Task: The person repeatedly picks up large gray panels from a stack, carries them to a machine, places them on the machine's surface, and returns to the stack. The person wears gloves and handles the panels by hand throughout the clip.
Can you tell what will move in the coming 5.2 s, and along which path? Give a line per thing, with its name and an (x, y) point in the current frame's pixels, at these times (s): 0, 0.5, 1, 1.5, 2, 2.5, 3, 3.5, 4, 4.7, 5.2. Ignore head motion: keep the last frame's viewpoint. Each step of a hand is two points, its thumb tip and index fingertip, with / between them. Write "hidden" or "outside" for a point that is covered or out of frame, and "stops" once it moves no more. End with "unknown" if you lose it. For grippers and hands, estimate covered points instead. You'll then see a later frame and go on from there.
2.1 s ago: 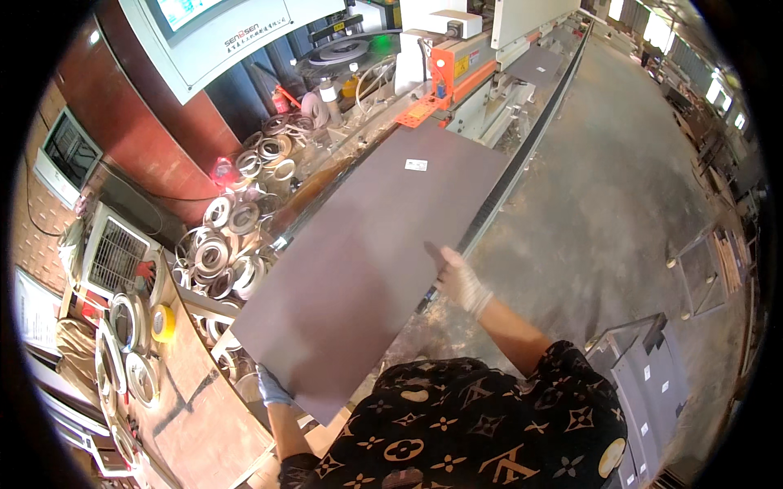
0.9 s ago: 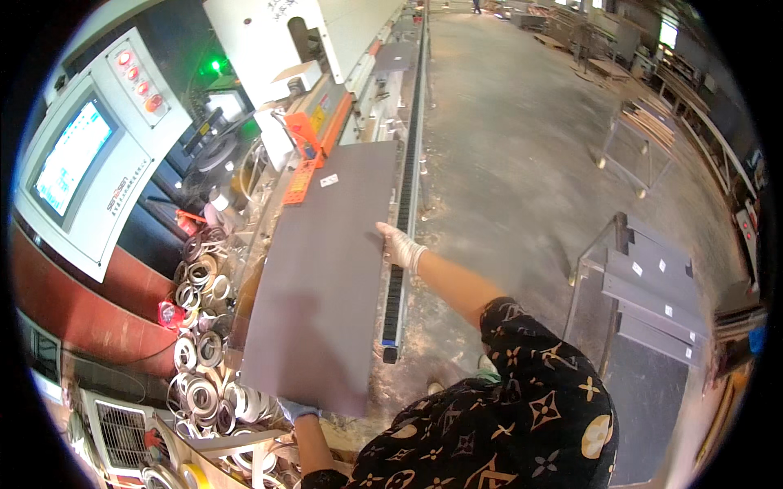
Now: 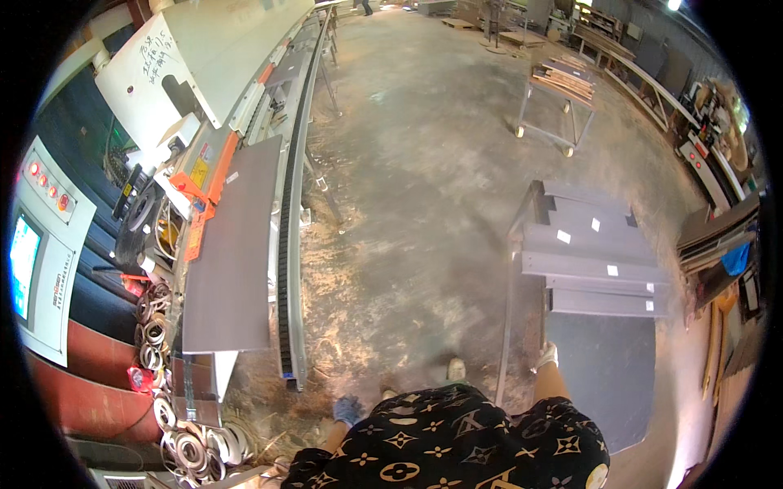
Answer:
gray strip with end label: (603, 303) (603, 303) (603, 303) (617, 303) (619, 314) (564, 322) (567, 348) (500, 315) (331, 361) (191, 349) (183, 348)
left hand: (355, 394)/(360, 394) (393, 395)/(393, 390) (394, 385)/(394, 382) (386, 389)/(385, 385) (396, 374)/(398, 374) (434, 330)/(431, 331) (395, 353)/(400, 353) (446, 344)/(432, 317) (318, 406)/(301, 377) (215, 381)/(194, 376) (207, 391)/(183, 389)
right hand: (550, 341)/(543, 344) (563, 341)/(557, 344) (570, 324)/(565, 321) (562, 314)/(566, 292) (547, 352)/(546, 329) (495, 345)/(492, 313) (531, 362)/(530, 341) (509, 347)/(501, 316) (347, 372)/(314, 365) (281, 379)/(265, 364) (276, 374)/(263, 355)

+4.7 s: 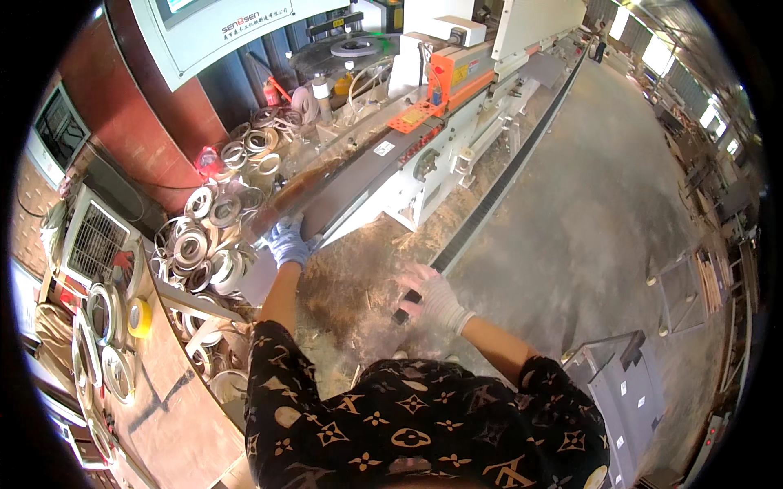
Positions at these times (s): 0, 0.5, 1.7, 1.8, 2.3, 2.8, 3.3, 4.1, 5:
gray strip with end label: (336, 198) (331, 190) (378, 166) (389, 163) (481, 148) hidden hidden hidden hidden
long gray strip with center label: (608, 422) (608, 422) (608, 422) (608, 422) (610, 435) (590, 393) (508, 305) (301, 239) (306, 210)
left hand: (318, 240)/(299, 217) (301, 241)/(278, 218) (318, 229)/(306, 217) (329, 229)/(318, 216) (490, 301)/(489, 280) (531, 338)/(529, 331) (313, 317)/(305, 303) (216, 343)/(207, 340) (233, 316)/(209, 306)
right hand: (403, 303)/(401, 278) (395, 292)/(396, 266) (516, 333)/(515, 326) (533, 350)/(533, 346) (578, 384)/(579, 383) (597, 395)/(584, 385) (532, 306)/(518, 298) (320, 237)/(335, 215) (326, 231)/(334, 201)

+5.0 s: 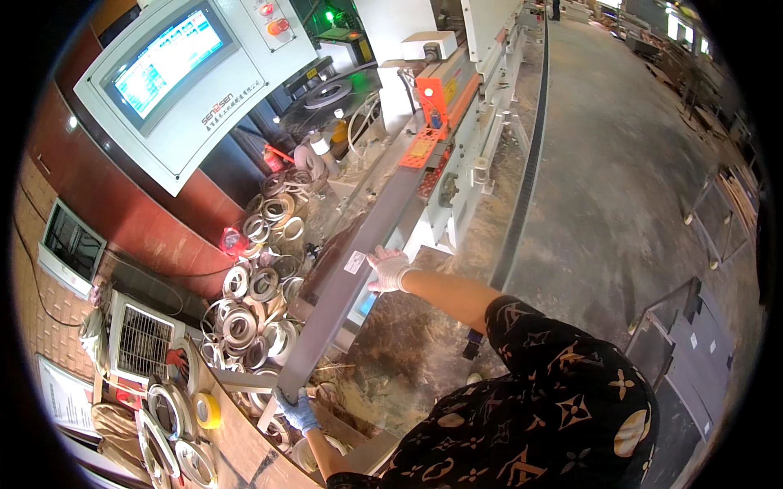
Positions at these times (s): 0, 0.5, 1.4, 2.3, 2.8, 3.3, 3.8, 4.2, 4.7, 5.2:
long gray strip with center label: (347, 276) (349, 275) (348, 274) (384, 217) (469, 186) (469, 186) hidden hidden hidden hidden
gray strip with end label: (688, 397) (688, 397) (688, 397) (688, 397) (688, 397) (692, 393) (703, 352) (638, 343) (430, 384) (356, 323)
left hand: (302, 390)/(276, 387) (303, 390)/(276, 385) (303, 391)/(275, 387) (338, 334)/(302, 337) (505, 302)/(479, 274) (559, 302)/(545, 273) (594, 328)/(590, 313) (580, 329)/(570, 311) (371, 418)/(357, 418) (330, 367)/(307, 374)
right hand: (372, 288)/(371, 256) (376, 288)/(372, 255) (377, 288)/(372, 255) (410, 256)/(408, 237) (631, 341)/(626, 343) (659, 382)/(653, 380) (635, 362)/(629, 356) (652, 364)/(643, 358) (471, 290)/(464, 298) (374, 271)/(379, 258)

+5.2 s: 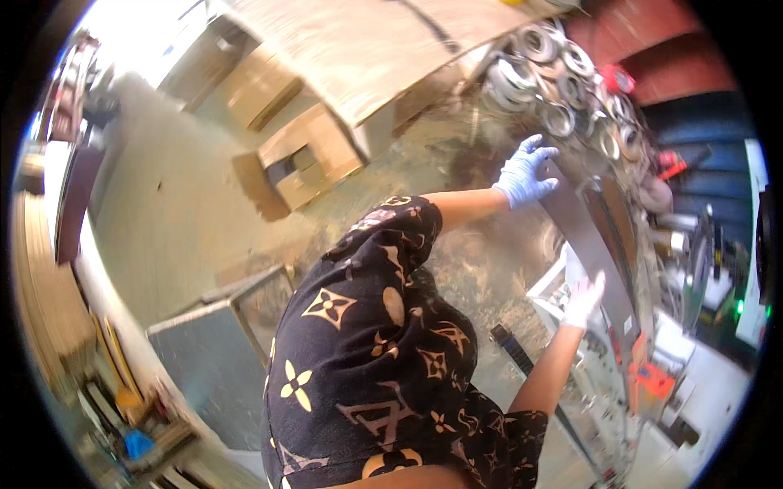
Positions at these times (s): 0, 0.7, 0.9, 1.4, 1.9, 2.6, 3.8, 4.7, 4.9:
gray strip with end label: (592, 251) (641, 290) (640, 299) (638, 300) (637, 297) (630, 304) (624, 407) hidden hidden
narrow plain gray strip: (296, 466) (296, 466) (296, 466) (296, 466) (296, 466) (296, 466) (293, 465) outside (483, 487)
left hand: (555, 185)/(553, 152) (580, 218)/(595, 205) (578, 218)/(594, 205) (576, 216)/(592, 204) (576, 216)/(592, 201) (580, 225)/(597, 211) (548, 355)/(569, 342) (465, 405)/(487, 417) (485, 342)/(512, 347)
right hand: (604, 273)/(601, 270) (586, 262)/(609, 271) (584, 264)/(608, 271) (585, 264)/(608, 270) (584, 264)/(607, 269) (590, 272)/(612, 277) (332, 442)/(336, 435) (434, 453)/(438, 443) (484, 419)/(488, 408)

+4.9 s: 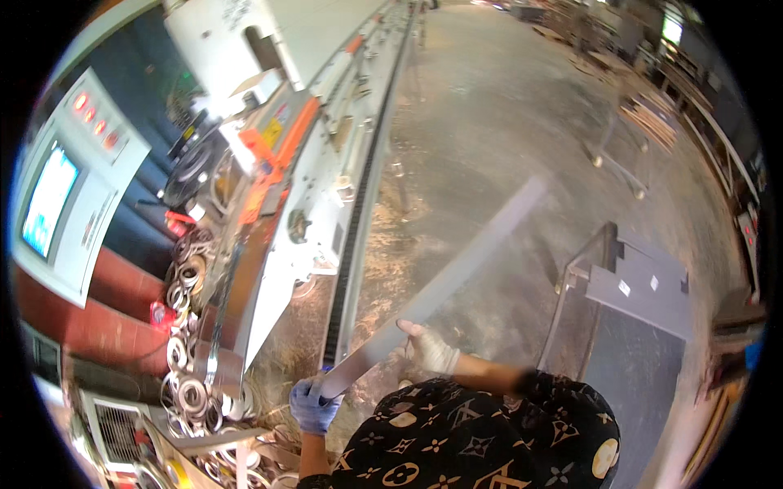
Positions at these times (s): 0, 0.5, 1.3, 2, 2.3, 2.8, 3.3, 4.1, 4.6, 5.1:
narrow plain gray strip: (438, 291) (220, 372) (175, 323) (182, 310) (180, 307) (178, 304) (170, 308) (161, 310) (252, 258) hidden
left hand: (342, 392)/(322, 377) (271, 462)/(250, 456) (223, 376)/(214, 372) stops
right hand: (403, 320)/(394, 322) (256, 334)/(268, 328) (245, 324)/(242, 291) (248, 324)/(243, 292) (247, 325)/(242, 291) (249, 324)/(243, 291) (250, 314)/(244, 281) (255, 299)/(256, 274) (519, 305)/(523, 301) (579, 286)/(580, 279)

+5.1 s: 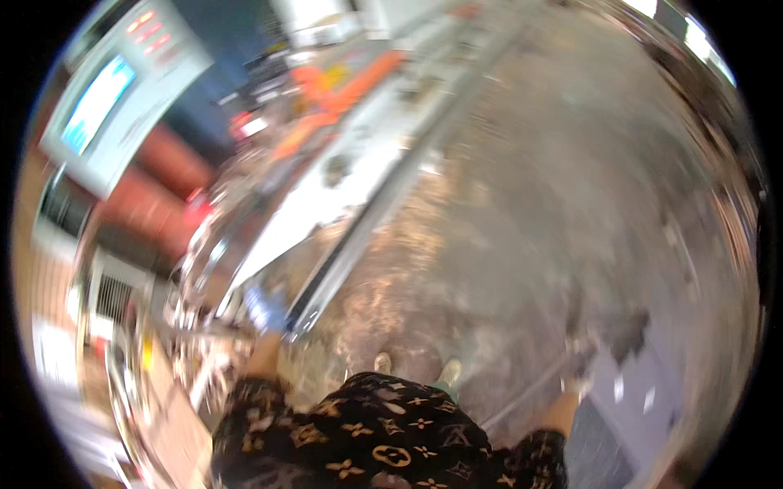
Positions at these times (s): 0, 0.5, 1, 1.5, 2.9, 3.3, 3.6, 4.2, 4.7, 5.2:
narrow plain gray strip: (612, 428) (443, 402) (314, 382) (193, 309) (196, 240) (203, 229) (204, 225) (211, 219) (214, 215) (252, 198)
left hand: (279, 285)/(263, 275) (426, 367)/(430, 329) (343, 349)/(350, 325) (215, 364)/(199, 354) (209, 295)/(197, 289) (209, 297)/(196, 288) (207, 296)/(195, 288) (214, 288)/(202, 281) (216, 283)/(202, 277) (219, 259)/(204, 252)
right hand: (576, 364)/(582, 357) (485, 341)/(481, 334) (420, 355)/(417, 344) (269, 276)/(265, 279) (239, 245)/(256, 221) (242, 241)/(254, 216) (242, 242)/(252, 215) (247, 232)/(259, 205) (250, 229)/(262, 202) (290, 252)/(297, 231)

